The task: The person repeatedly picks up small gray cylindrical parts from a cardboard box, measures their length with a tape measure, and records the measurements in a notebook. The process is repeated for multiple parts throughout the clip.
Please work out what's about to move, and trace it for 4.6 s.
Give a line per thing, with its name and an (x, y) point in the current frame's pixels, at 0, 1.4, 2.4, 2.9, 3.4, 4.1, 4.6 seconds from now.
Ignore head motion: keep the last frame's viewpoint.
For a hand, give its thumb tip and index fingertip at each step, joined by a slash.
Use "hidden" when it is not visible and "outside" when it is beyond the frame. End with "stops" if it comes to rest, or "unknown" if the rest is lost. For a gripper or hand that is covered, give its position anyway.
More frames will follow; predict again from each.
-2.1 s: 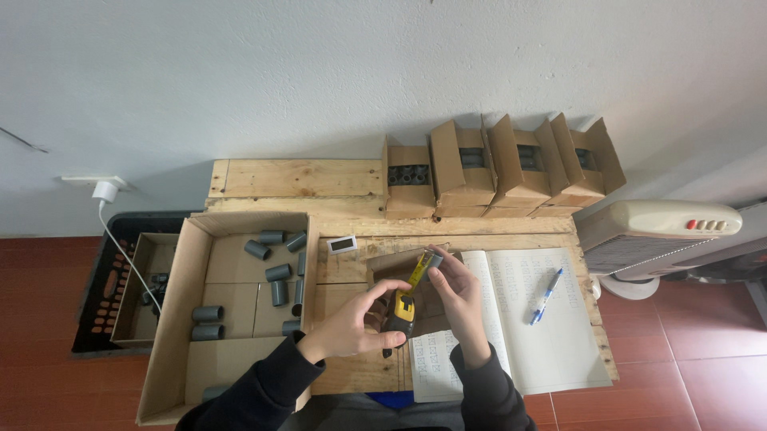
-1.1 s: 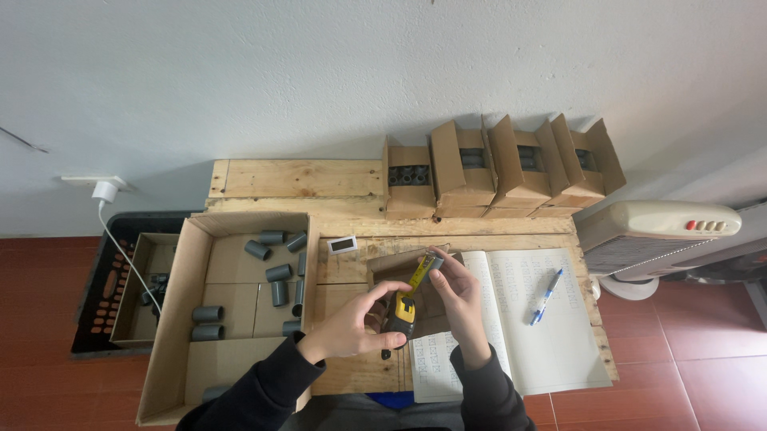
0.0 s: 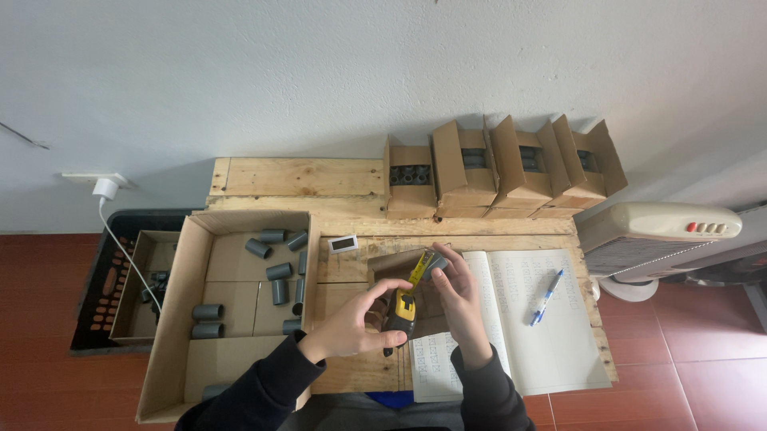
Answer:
right hand: (436, 271)/(433, 246) (451, 263)/(432, 254) (442, 269)/(439, 250) (431, 277)/(441, 258) (432, 277)/(442, 258) (432, 277)/(442, 258) (435, 273)/(440, 248)

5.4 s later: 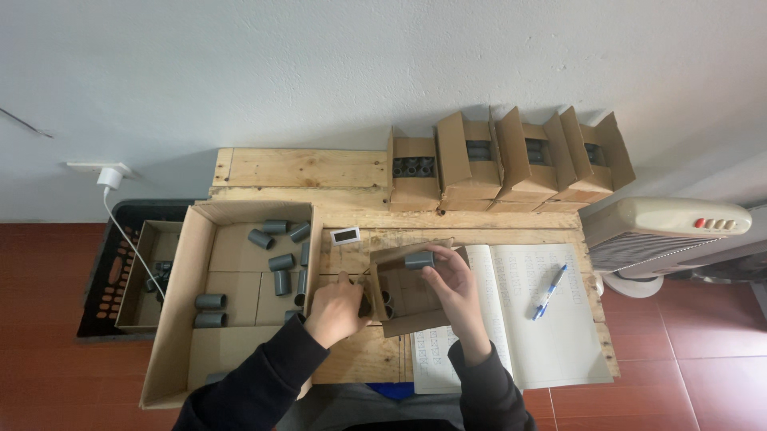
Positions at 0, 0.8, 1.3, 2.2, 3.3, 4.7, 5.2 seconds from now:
gray plastic pipe coupling: (418, 260) (392, 279) (387, 279) (387, 279) (387, 279) (387, 279) hidden
gray plastic pipe coupling: (260, 238) (260, 238) (260, 238) (260, 238) (260, 238) (260, 229) (403, 286)
blue and white pen: (550, 292) (550, 292) (567, 291) (593, 289) (546, 292) stops
left hand: (367, 324)/(353, 299) (382, 331)/(387, 267) (385, 328)/(393, 264) (385, 325)/(392, 260) (386, 325)/(391, 259) (267, 240)/(251, 229) (387, 300)/(408, 277)
right hand: (424, 268)/(427, 245) (403, 278)/(391, 277) (538, 272)/(552, 271) (574, 282)/(566, 280) (561, 292)/(543, 279) (480, 285)/(465, 277) (398, 298)/(400, 278)

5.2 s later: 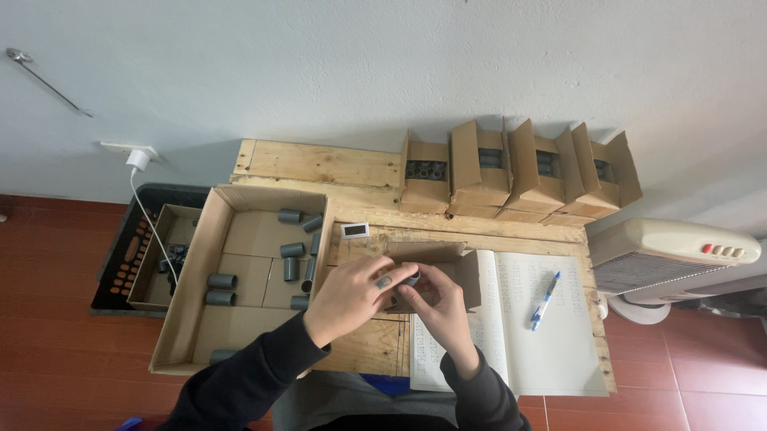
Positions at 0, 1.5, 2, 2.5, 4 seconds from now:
gray plastic pipe coupling: (407, 277) (439, 252) (436, 255) (436, 255) (440, 249)
left hand: (391, 288)/(413, 267) (397, 315)/(412, 279) (399, 319)/(414, 281) stops
right hand: (402, 287)/(406, 269) (432, 261)/(445, 245) stops

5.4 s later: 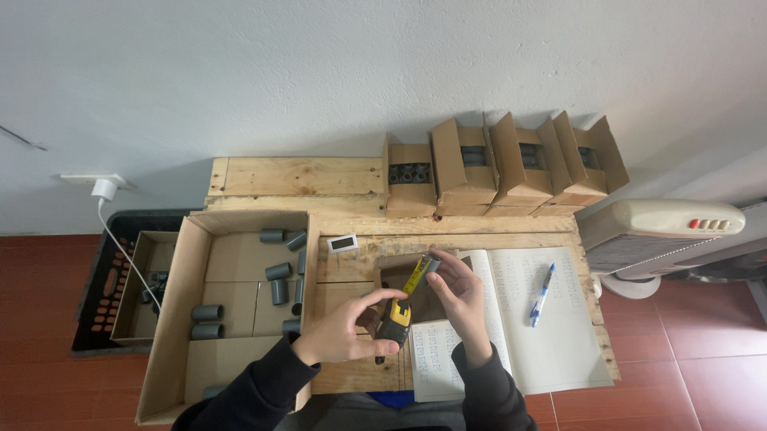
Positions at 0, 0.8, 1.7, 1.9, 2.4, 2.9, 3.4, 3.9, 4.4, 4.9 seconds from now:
right hand: (428, 275)/(430, 250) (428, 275)/(429, 251) (444, 275)/(438, 249) (441, 275)/(434, 247) (438, 275)/(433, 247) (439, 276)/(433, 247) (439, 276)/(434, 247) (433, 272)/(440, 253) (428, 276)/(436, 261) (429, 277)/(435, 262)

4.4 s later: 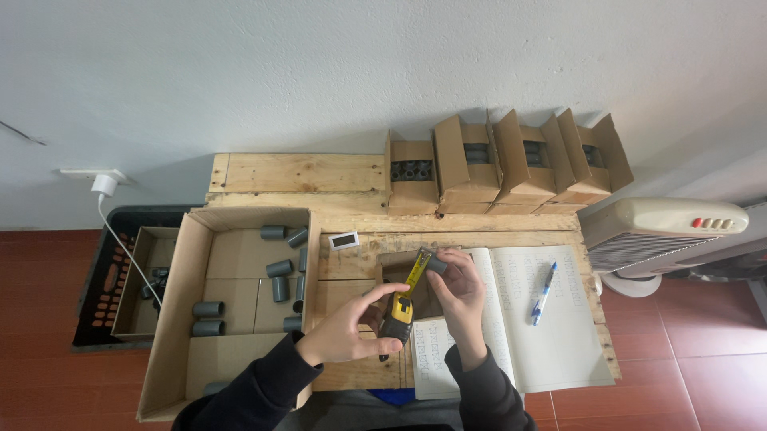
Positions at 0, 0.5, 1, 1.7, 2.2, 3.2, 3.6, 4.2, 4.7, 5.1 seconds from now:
gray plastic pipe coupling: (436, 265) (436, 265) (436, 264) (435, 264) (434, 257) (402, 313) stops
black and yellow tape measure: (398, 320) (398, 320) (398, 320) (397, 318) (353, 282) hidden hidden hidden hidden hidden
blue and white pen: (544, 293) (544, 293) (544, 293) (544, 293) (544, 293) (544, 293) (544, 293) (551, 287) (609, 299) (593, 295)
left hand: (402, 347)/(412, 291) (402, 347)/(412, 291) (402, 347)/(412, 291) (401, 345)/(411, 291) (364, 303)/(355, 262) (379, 331)/(390, 264) (381, 333)/(388, 265) (387, 330)/(393, 260) stops
right hand: (431, 274)/(438, 259) (431, 275)/(438, 260) (431, 275)/(437, 260) (432, 274)/(437, 258) (434, 267)/(441, 243) (404, 302)/(401, 303) (430, 278)/(417, 273) (550, 284)/(550, 263) (588, 283)/(585, 275) (570, 283)/(563, 289)

